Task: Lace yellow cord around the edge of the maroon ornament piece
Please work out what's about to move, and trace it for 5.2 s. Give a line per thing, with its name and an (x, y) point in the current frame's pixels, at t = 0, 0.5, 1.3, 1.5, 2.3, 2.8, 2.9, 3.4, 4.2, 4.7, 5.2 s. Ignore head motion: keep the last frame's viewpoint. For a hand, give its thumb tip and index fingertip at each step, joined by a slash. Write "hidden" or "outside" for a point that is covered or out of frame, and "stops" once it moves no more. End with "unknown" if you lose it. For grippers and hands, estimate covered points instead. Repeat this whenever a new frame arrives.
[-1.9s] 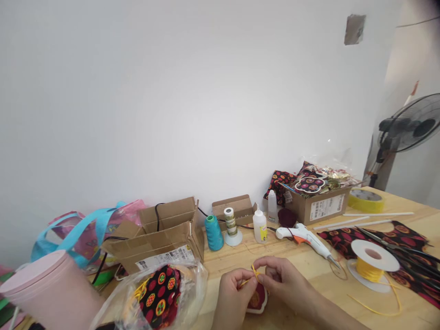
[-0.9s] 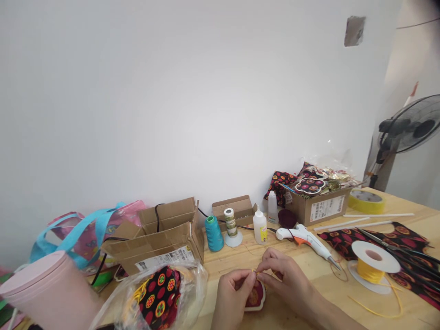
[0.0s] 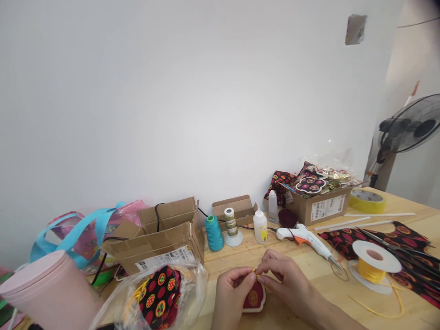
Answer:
maroon ornament piece with white edge: (253, 297) (253, 298) (253, 298) (253, 299) (254, 301) (255, 306) (256, 308) (254, 312) stops
yellow cord: (255, 270) (255, 271) (254, 272) (254, 272) (254, 275) (257, 277) (258, 279) (261, 277) (259, 276) (260, 276) (256, 279)
left hand: (256, 273)/(257, 271) (256, 274)/(255, 273) (258, 274)/(255, 275) (257, 274)/(254, 274) (257, 277)/(253, 269) (259, 279)/(257, 271) (261, 279)/(260, 275) (262, 279)/(261, 283) (258, 274)/(258, 276) (259, 275)/(257, 277) (261, 280)/(259, 282)
right hand: (258, 275)/(256, 277) (258, 277)/(256, 278) (258, 277)/(256, 279) (258, 276)/(256, 279) (261, 276)/(260, 279) (262, 281)/(263, 284) (262, 280)/(263, 282) (265, 275)/(266, 274) (259, 291)/(254, 279) (258, 277)/(261, 289) (258, 280)/(257, 288)

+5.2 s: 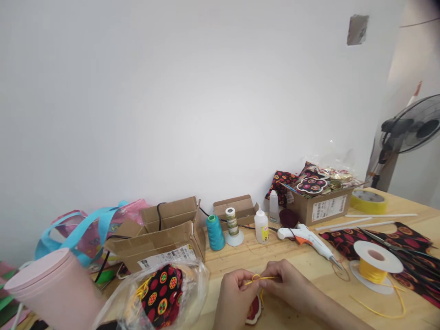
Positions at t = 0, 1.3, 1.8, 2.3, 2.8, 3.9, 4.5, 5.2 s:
left hand: (262, 279)/(260, 281) (263, 277)/(260, 281) (261, 276)/(260, 277) (258, 270)/(258, 276) (259, 273)/(259, 276) (263, 275)/(264, 281) (258, 271)/(257, 277) (256, 269)/(256, 277)
right hand: (259, 279)/(258, 287) (260, 272)/(256, 278) (265, 266)/(265, 274) (263, 267)/(264, 277) (262, 262)/(264, 272) (263, 261)/(264, 271) (263, 262)/(261, 271) (260, 273)/(261, 286)

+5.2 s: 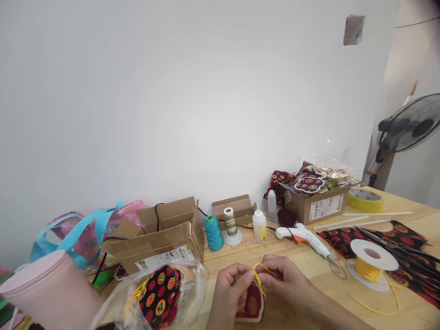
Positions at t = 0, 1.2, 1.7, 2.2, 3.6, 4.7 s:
left hand: (254, 269)/(254, 277) (257, 272)/(256, 278) (257, 272)/(256, 277) (258, 273)/(257, 280) (262, 277)/(267, 279) (257, 274)/(261, 273)
right hand: (257, 273)/(259, 286) (257, 275)/(261, 285) (257, 274)/(261, 286) (259, 275)/(263, 288) (265, 262)/(269, 275) (269, 267)/(262, 269)

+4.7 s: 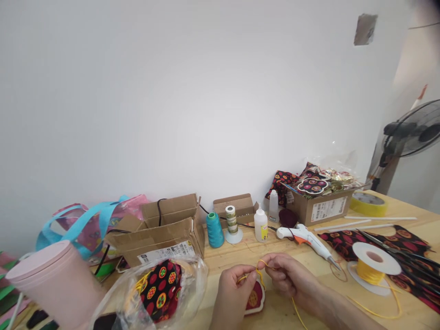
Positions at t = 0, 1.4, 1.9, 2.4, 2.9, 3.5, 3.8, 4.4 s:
left hand: (257, 272)/(261, 271) (260, 270)/(265, 280) (259, 269)/(261, 280) (257, 269)/(259, 281) (255, 271)/(260, 275) (255, 274)/(256, 267) (253, 272)/(252, 260) (255, 273)/(254, 260)
right hand: (269, 265)/(263, 267) (259, 273)/(256, 275) (259, 274)/(260, 278) (260, 275)/(260, 278) (259, 277)/(260, 280) (259, 278)/(260, 280) (259, 274)/(259, 278) (259, 271)/(259, 276)

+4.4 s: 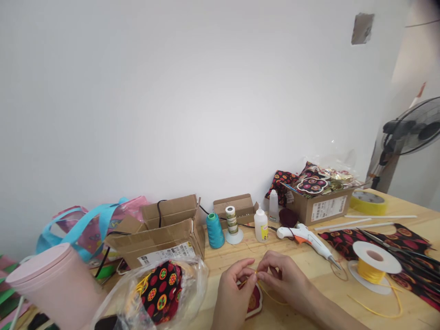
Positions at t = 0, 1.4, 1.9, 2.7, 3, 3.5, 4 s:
left hand: (255, 274)/(255, 261) (258, 276)/(257, 263) (259, 274)/(258, 263) (257, 276)/(259, 265) (256, 275)/(256, 264) (257, 276)/(260, 269) (260, 276)/(263, 281)
right hand: (259, 272)/(259, 277) (262, 276)/(262, 281) (266, 278)/(264, 283) (259, 276)/(260, 274) (258, 275)/(261, 273) (260, 275)/(260, 279) (263, 273)/(259, 276)

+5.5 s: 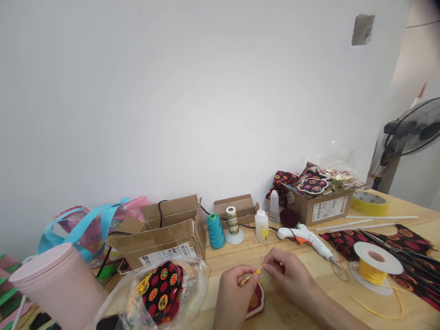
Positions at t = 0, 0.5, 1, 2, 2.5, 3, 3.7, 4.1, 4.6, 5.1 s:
maroon ornament piece with white edge: (254, 300) (255, 301) (253, 301) (252, 301) (253, 300) (254, 304) (255, 302) (257, 309) (258, 298) (259, 308)
right hand: (266, 264)/(266, 270) (265, 265)/(264, 271) (266, 263)/(266, 270) (261, 266)/(262, 272) (262, 266)/(261, 275) (261, 266)/(261, 277) (263, 266)/(262, 277) (265, 260)/(268, 272) (264, 260)/(265, 268) (262, 264)/(262, 273)

